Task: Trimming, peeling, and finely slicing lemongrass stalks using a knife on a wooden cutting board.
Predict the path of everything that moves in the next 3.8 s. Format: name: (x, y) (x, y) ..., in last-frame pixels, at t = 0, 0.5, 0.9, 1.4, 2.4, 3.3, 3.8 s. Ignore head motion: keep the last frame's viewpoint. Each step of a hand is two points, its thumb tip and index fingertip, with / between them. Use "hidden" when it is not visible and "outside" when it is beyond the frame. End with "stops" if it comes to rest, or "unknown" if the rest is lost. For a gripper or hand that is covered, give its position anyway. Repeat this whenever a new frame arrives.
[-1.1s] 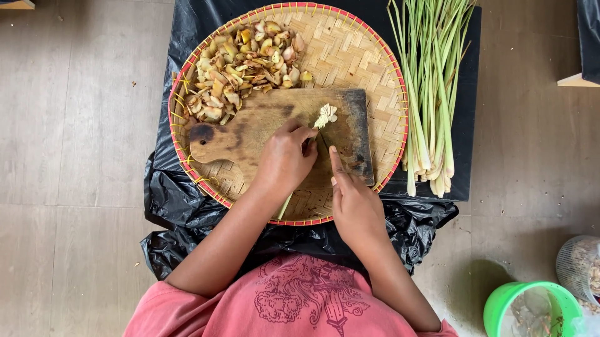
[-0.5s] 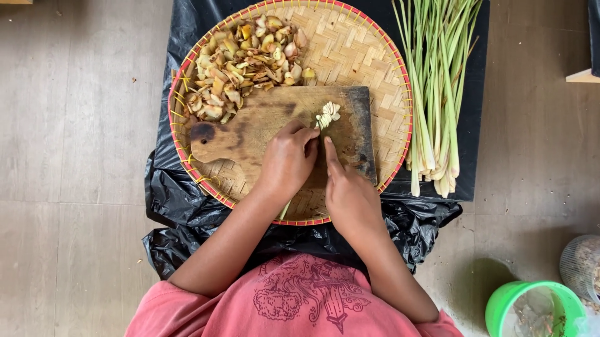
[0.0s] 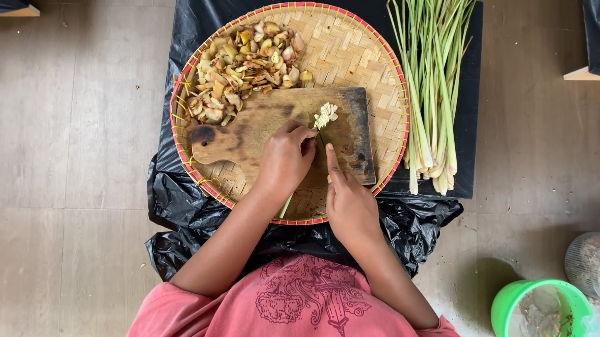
dark-bladed knife: (325, 145) (323, 143) (327, 146) (317, 131) (328, 148) (334, 150) (332, 150)
trimmed lemongrass stalk: (288, 200) (290, 199) (289, 200) (289, 200) (289, 198) (297, 178) (297, 178)
left hand: (312, 142)/(314, 136) (312, 142)/(314, 135) (312, 143)/(313, 137) (311, 142)/(312, 136) (311, 142)/(311, 136) (319, 117)/(320, 110) (321, 119)/(323, 112)
right hand: (335, 185)/(327, 145) (329, 180)/(324, 144) (340, 185)/(330, 147) (326, 171)/(319, 137) (343, 187)/(333, 151) (355, 184)/(338, 153) (332, 166)/(333, 140)

